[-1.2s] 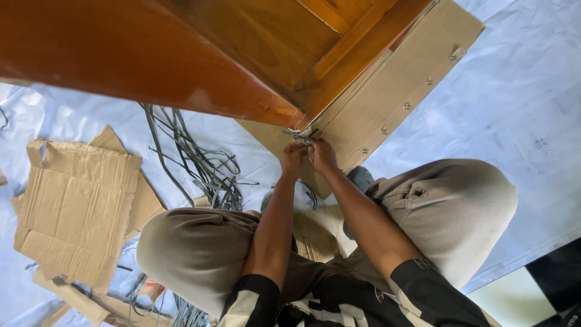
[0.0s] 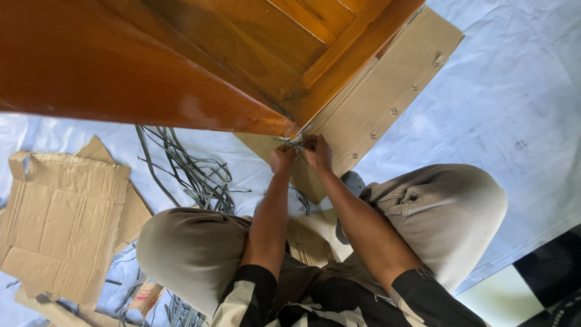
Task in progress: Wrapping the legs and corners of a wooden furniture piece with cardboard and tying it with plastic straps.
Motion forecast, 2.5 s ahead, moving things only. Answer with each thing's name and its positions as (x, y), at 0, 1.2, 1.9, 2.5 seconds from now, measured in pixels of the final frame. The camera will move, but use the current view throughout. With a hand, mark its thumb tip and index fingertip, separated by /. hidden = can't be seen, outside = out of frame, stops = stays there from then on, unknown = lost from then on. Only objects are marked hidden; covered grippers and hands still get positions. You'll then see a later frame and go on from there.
varnished wooden chair: (268, 50) (268, 50) (277, 34) (277, 22)
left hand: (293, 151)/(292, 150) (267, 134)/(261, 121) (297, 110)/(224, 108) (269, 105)/(198, 91)
right hand: (318, 133)/(308, 134) (305, 122)/(303, 119) (403, 18)/(403, 20) outside

